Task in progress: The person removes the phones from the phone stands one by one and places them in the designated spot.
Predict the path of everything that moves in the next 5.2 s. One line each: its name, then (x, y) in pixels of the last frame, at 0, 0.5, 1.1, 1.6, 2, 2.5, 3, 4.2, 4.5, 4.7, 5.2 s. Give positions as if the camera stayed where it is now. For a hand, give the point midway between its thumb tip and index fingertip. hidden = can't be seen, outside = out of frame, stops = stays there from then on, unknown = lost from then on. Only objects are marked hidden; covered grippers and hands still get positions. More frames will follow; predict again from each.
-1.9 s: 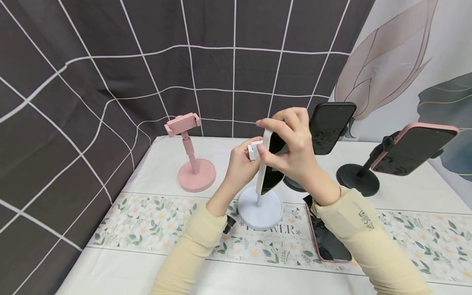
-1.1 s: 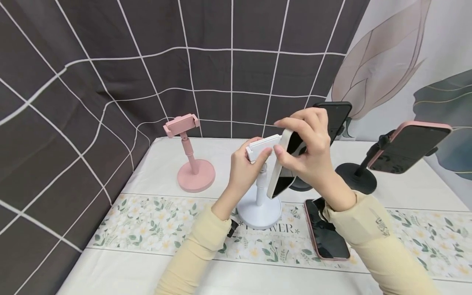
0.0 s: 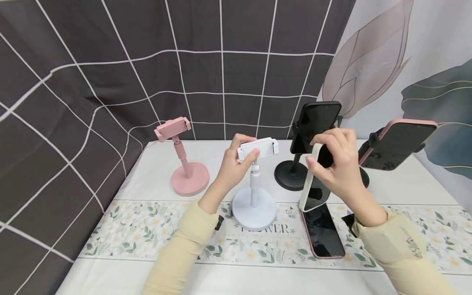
phone in white case: (317, 180) (323, 184) (337, 198) (351, 203) (358, 213) (361, 219) (359, 221) (359, 228) stops
right hand: (314, 148) (316, 151) (325, 166) (333, 181) (337, 188) (340, 193) (337, 194) (341, 206) (340, 207) (340, 206) (325, 199)

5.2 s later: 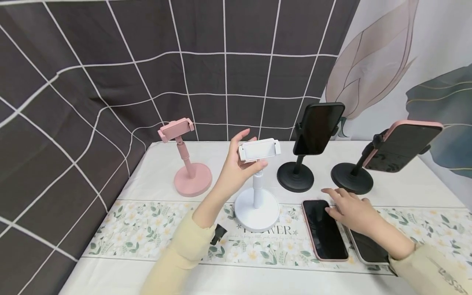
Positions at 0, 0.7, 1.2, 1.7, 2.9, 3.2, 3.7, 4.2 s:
white phone stand: (257, 187) (258, 185) (257, 185) (247, 171) (242, 156) stops
left hand: (259, 147) (261, 178) (262, 179) (252, 163) (245, 147) (243, 158) (260, 175) (300, 123)
right hand: (328, 201) (303, 202) (296, 207) (287, 214) (290, 208) (299, 198) (351, 142) (341, 116)

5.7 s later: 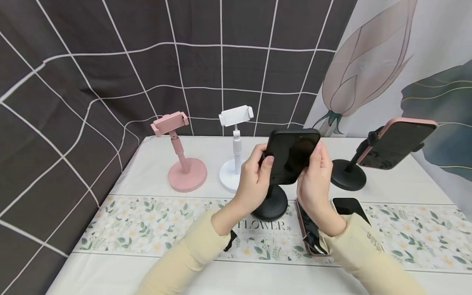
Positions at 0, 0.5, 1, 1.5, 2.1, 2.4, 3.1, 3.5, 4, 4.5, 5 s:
phone in black case: (291, 156) (277, 176) (274, 176) (272, 176) (267, 167) (266, 167) (264, 173) (264, 175) (266, 176) (269, 177) (269, 178)
black phone stand: (271, 193) (263, 209) (262, 208) (259, 207) (259, 207) (260, 205) (259, 208) (259, 209) (258, 210) (257, 206) (256, 206)
left hand: (279, 152) (265, 175) (261, 176) (258, 176) (252, 182) (250, 183) (248, 181) (250, 181) (250, 182) (249, 184) (248, 181)
right hand: (314, 139) (299, 164) (295, 164) (282, 149) (250, 161) (252, 156) (256, 156) (259, 156) (261, 155) (262, 160) (262, 160)

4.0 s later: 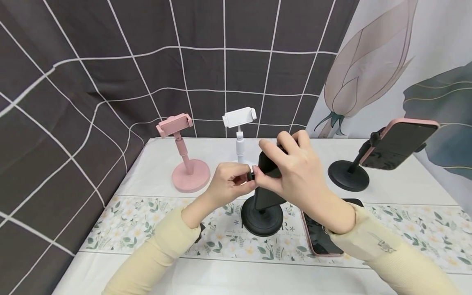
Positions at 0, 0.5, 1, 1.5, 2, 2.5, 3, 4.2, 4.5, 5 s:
phone in black case: (269, 175) (272, 176) (272, 177) (273, 179) (272, 181) (276, 184) (281, 194) (328, 192) (334, 186) (348, 186)
black phone stand: (261, 210) (260, 206) (259, 206) (259, 205) (260, 204) (262, 203) (263, 200) stops
left hand: (253, 182) (253, 184) (251, 181) (251, 179) (253, 179) (256, 180) (259, 182) (280, 167) stops
right hand: (264, 155) (266, 160) (265, 160) (265, 163) (264, 166) (276, 171) (289, 173) (342, 157) (349, 151) (353, 151)

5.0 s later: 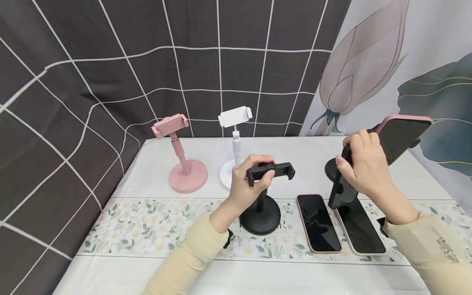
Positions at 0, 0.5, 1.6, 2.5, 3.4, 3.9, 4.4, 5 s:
phone in black case: (344, 183) (370, 204) (398, 224) (392, 223) stops
left hand: (275, 167) (275, 165) (272, 165) (272, 165) (273, 167) (273, 168) (270, 187) (271, 188)
right hand: (349, 148) (357, 173) (375, 196) (370, 198) (369, 195) (339, 193) (316, 203) (299, 223)

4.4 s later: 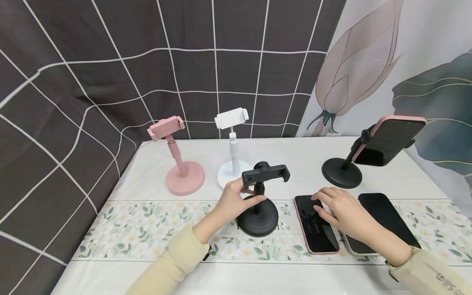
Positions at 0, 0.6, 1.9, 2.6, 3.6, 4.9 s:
black phone stand: (259, 197) (259, 197) (285, 155) (285, 151) stops
phone in pink case: (388, 141) (388, 141) (388, 141) (388, 141) (389, 140) (371, 149)
black phone stand: (350, 157) (350, 157) (350, 157) (350, 157) (350, 157) (335, 173)
left hand: (267, 189) (268, 189) (293, 144) (294, 148) (370, 129) (349, 146)
right hand: (313, 204) (297, 224) (297, 222) (315, 192) (417, 130) (395, 140)

